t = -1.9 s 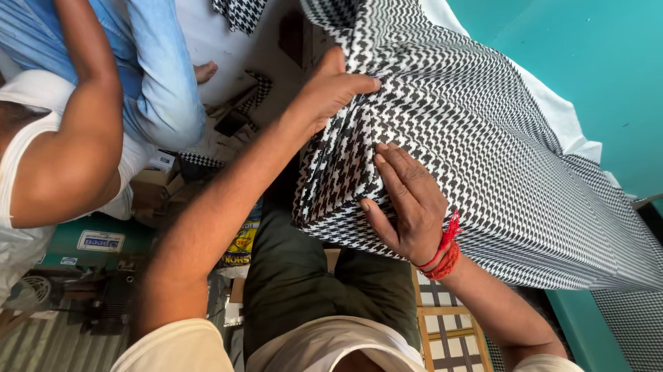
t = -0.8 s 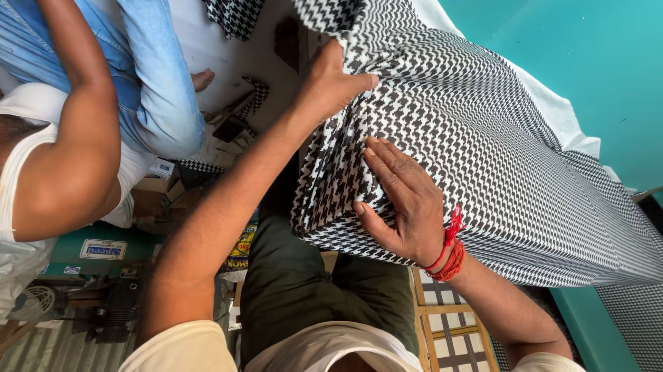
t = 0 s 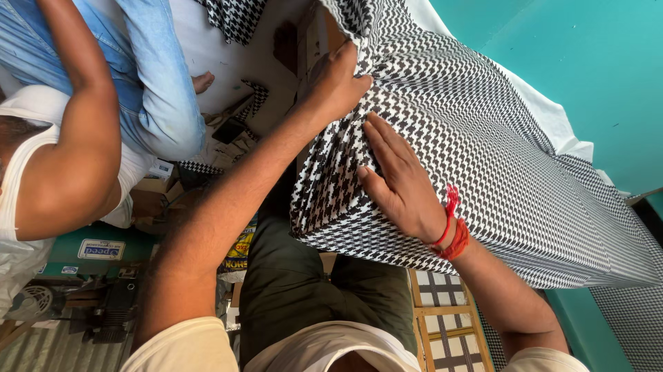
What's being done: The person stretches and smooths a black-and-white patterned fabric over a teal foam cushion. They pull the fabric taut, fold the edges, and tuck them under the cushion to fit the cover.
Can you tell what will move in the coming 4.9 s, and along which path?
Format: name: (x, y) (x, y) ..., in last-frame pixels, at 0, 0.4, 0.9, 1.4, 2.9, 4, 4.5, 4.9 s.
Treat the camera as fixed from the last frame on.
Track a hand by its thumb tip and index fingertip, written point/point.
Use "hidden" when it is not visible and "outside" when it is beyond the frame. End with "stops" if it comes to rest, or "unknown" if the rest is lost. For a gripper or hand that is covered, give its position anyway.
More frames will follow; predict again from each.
black-and-white houndstooth fabric cover: (466, 165) (468, 162) (472, 161) (478, 153) (475, 142) (424, 159) (423, 142) (442, 166)
left hand: (365, 78)/(351, 66) (359, 63)/(352, 51) (364, 77)/(348, 37) (424, 65)/(425, 36) (385, 116)/(383, 100) (374, 116)/(354, 137) (362, 107)/(345, 112) (400, 119)/(395, 115)
right hand: (364, 170)/(370, 120) (357, 164)/(362, 114) (364, 148)/(363, 118) (384, 98)/(381, 91) (445, 75)/(413, 88) (428, 86)/(430, 79) (411, 107)/(436, 83) (425, 128)/(396, 46)

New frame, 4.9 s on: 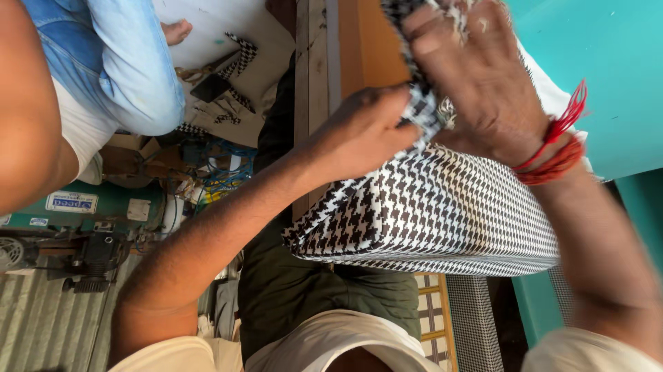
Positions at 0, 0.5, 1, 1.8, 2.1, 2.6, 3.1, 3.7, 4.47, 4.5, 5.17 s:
black-and-white houndstooth fabric cover: (456, 186) (494, 142) (499, 141) (470, 180) (471, 181) (464, 177) (463, 174) (460, 159) (460, 157) (459, 158) (452, 156)
left hand: (418, 128)/(413, 121) (379, 257)/(372, 202) (377, 248)/(377, 190) (363, 168)/(361, 149) (373, 180)/(363, 148) (366, 189)/(363, 144) (361, 156)/(355, 127) (362, 129)/(358, 106) (360, 128)/(353, 94) (359, 127)/(352, 92) (373, 109)/(354, 80)
right hand: (439, 132)/(428, 43) (433, 210)/(421, 188) (420, 222)/(416, 206) (371, 184)/(367, 156) (381, 180)/(366, 142) (380, 173)/(366, 133) (371, 148)/(363, 108) (371, 116)/(382, 105) (377, 119)/(379, 100) (375, 115)/(366, 92) (372, 22)/(362, 28)

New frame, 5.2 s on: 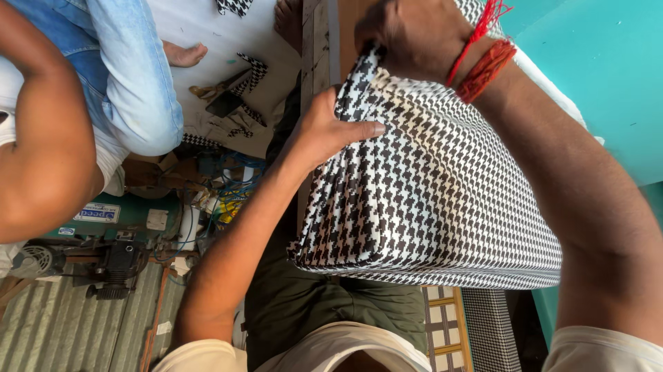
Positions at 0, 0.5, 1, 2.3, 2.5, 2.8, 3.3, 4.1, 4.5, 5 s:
black-and-white houndstooth fabric cover: (456, 170) (467, 157) (473, 156) (472, 151) (471, 154) (469, 152) (470, 152) (481, 156) (496, 158) (480, 146)
left hand: (376, 125)/(358, 97) (382, 105)/(369, 83) (377, 99)/(377, 81) (359, 79)/(353, 67) (348, 71)/(349, 67) (356, 74)/(359, 51) (381, 56)/(377, 31) (418, 95)/(435, 80) (431, 162)/(429, 162) (416, 85)/(436, 68)
right hand: (373, 43)/(364, 49) (376, 157)/(386, 125) (373, 182)/(372, 133) (363, 166)/(361, 115) (360, 161)/(356, 110) (360, 144)/(379, 90) (360, 142)/(374, 90) (375, 141)/(374, 119) (396, 162)/(399, 163) (372, 134)/(367, 122)

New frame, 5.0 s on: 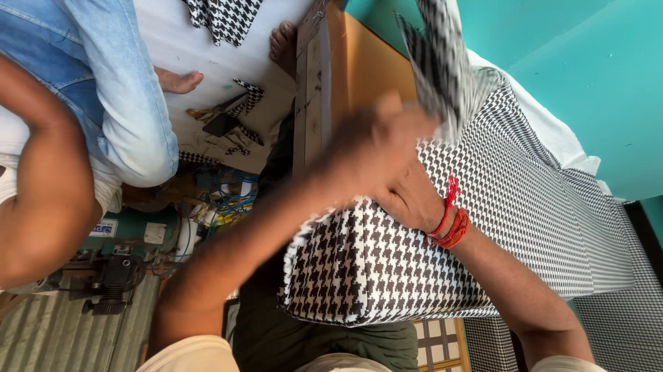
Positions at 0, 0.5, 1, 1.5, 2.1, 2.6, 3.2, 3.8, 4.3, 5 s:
black-and-white houndstooth fabric cover: (471, 191) (464, 184) (461, 181) (458, 178) (459, 175) (458, 173) (463, 169) (429, 193) (438, 177) (462, 169)
left hand: (408, 129)/(427, 113) (378, 98)/(351, 68) (361, 75)/(355, 59) (349, 72)/(344, 54) (360, 61)/(352, 50) (360, 62)/(349, 48) (345, 38)/(338, 29) (345, 45)/(326, 48) (353, 43)/(341, 26) (344, 31)/(331, 30)
right hand: (364, 174)/(360, 160) (358, 167)/(362, 122) (352, 164)/(352, 111) (352, 158)/(365, 99) (349, 155)/(359, 103) (344, 141)/(353, 89) (352, 119)/(347, 77) unknown

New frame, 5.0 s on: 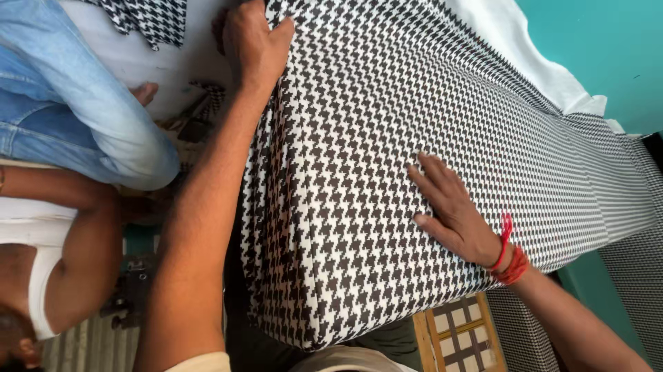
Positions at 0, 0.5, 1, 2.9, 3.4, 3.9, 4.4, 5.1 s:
black-and-white houndstooth fabric cover: (435, 150) (418, 149) (405, 155) hidden hidden (408, 162) (427, 167) (405, 155)
left hand: (285, 17)/(271, 19) (295, 13)/outside (306, 7)/outside unknown
right hand: (415, 199)/(412, 149) (366, 41)/(372, 19) (298, 50)/(292, 12) (283, 238)/(282, 171) (366, 245)/(337, 202) (326, 78)/(318, 41) (403, 98)/(394, 72) (305, 72)/(294, 33)

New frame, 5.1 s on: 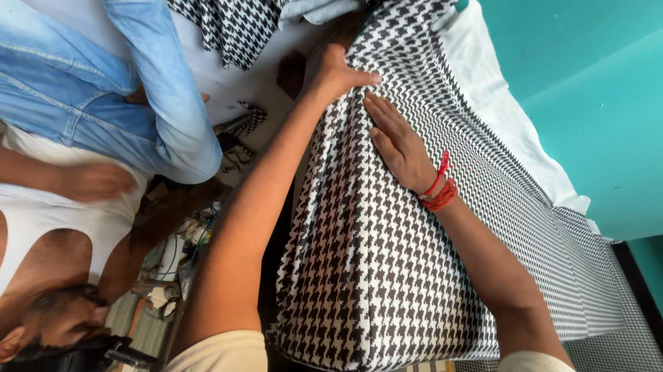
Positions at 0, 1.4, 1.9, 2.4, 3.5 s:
black-and-white houndstooth fabric cover: (435, 217) (428, 226) (426, 224) (416, 206) (423, 207)
right hand: (373, 131)/(366, 98) (367, 114)/(372, 79) (369, 80)/(364, 70) (371, 75)/(362, 47) (371, 65)/(361, 35)

